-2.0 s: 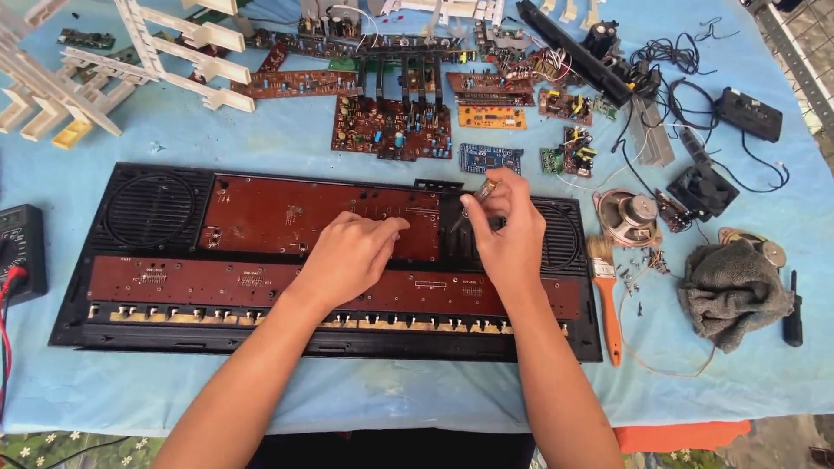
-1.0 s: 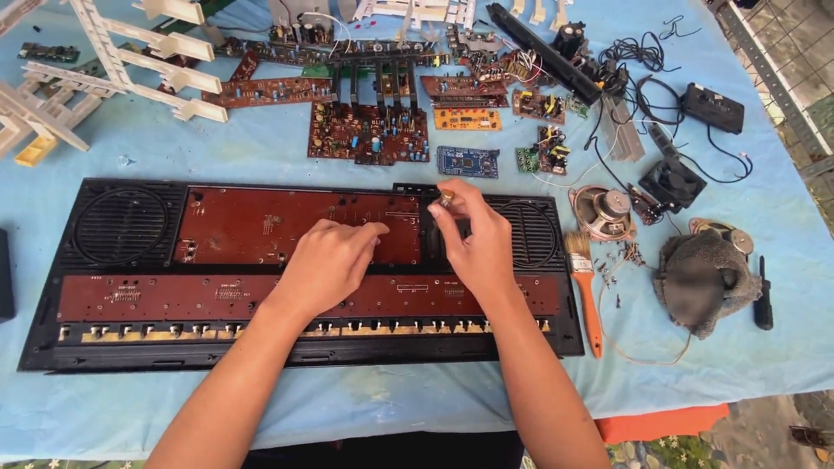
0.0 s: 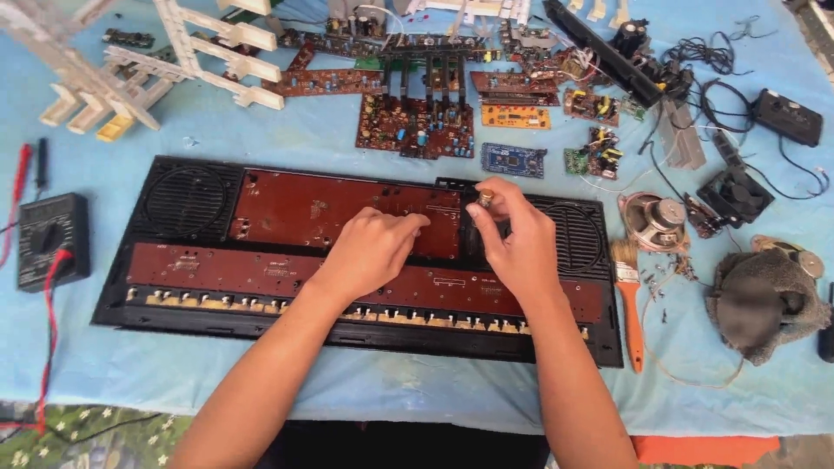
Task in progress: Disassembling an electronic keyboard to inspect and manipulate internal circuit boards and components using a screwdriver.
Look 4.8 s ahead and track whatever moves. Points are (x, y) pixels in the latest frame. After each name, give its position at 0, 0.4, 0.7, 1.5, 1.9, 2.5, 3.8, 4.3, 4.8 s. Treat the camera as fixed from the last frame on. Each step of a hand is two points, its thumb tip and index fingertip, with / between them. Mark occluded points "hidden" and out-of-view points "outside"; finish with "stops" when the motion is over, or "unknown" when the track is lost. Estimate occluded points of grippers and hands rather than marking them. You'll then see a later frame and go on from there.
clear-handled tester screwdriver: (482, 202) (493, 264) (570, 384) (543, 414) stops
left hand: (408, 232)/(423, 225) (409, 238)/(420, 234) (380, 404)/(400, 386) (316, 408)/(295, 386) (317, 399)/(295, 375) (329, 418)/(314, 401) (323, 409)/(313, 364) (326, 414)/(315, 371) (334, 408)/(317, 411)
right hand: (473, 208)/(480, 189) (478, 260)/(481, 247) (598, 394)/(598, 365) (566, 395)/(555, 380) stops

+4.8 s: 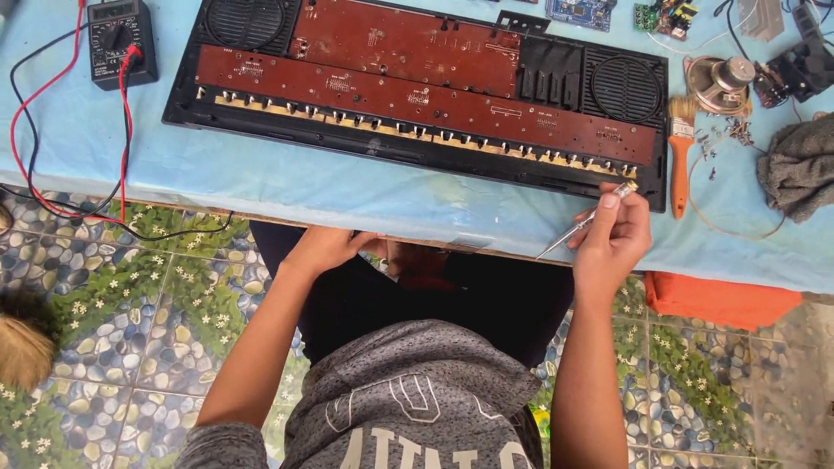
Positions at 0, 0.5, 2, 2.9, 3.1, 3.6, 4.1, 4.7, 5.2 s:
clear-handled tester screwdriver: (588, 220) (588, 220) (585, 6) (518, 26) (520, 17) (529, 38) (529, 31) (521, 27) (506, 28)
left hand: (380, 234)/(363, 240) (389, 247)/(385, 231) (479, 48)/(473, 39) (459, 63)/(462, 54) (458, 62)/(464, 51) (459, 58)/(464, 51) (458, 55)/(466, 46) stops
right hand: (615, 196)/(604, 187) (614, 200)/(605, 191) (600, 3)/outside (528, 26)/outside (515, 23)/outside (522, 35)/(533, 27) (528, 32)/(532, 26) (527, 29)/(534, 7) (503, 31)/(498, 22)

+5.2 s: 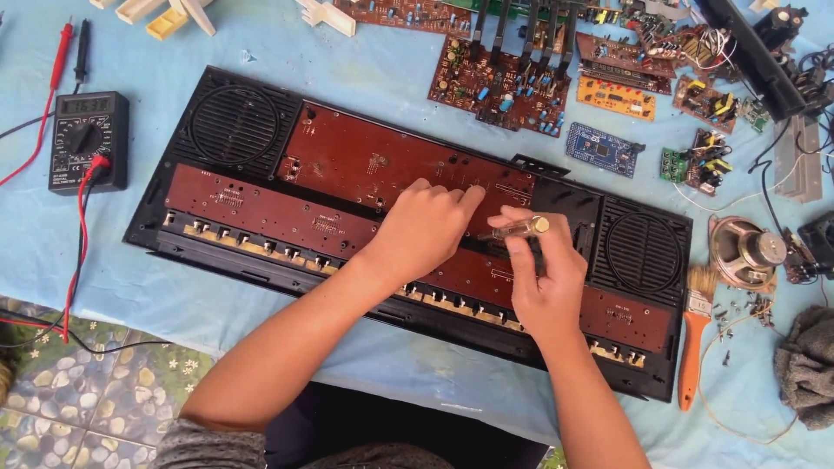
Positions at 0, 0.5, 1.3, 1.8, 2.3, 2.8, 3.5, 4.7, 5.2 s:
clear-handled tester screwdriver: (513, 231) (527, 243) (543, 227) stops
right hand: (509, 234)/(505, 222) (530, 244)/(532, 230) (540, 226)/(546, 214) (540, 229)/(544, 207) (525, 231)/(530, 213) (530, 232)/(533, 207) (530, 232)/(540, 219) (533, 231)/(543, 215) (534, 230)/(544, 213)

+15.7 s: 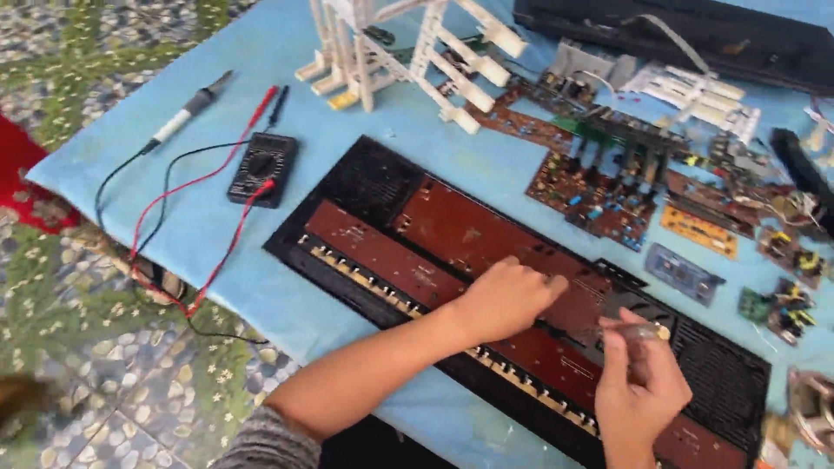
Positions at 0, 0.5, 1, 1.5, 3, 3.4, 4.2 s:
clear-handled tester screwdriver: (625, 331) (632, 335) (626, 328) (627, 329) (820, 391) outside outside
left hand: (528, 300)/(550, 287) (532, 293)/(556, 287) (532, 294)/(556, 287) (535, 291)/(557, 285) (583, 251)/(583, 196) (438, 126)/(463, 58) (369, 139)/(433, 54)
right hand: (612, 328)/(613, 312) (621, 329)/(625, 316) (619, 327)/(623, 307) (613, 327)/(614, 308) outside outside outside

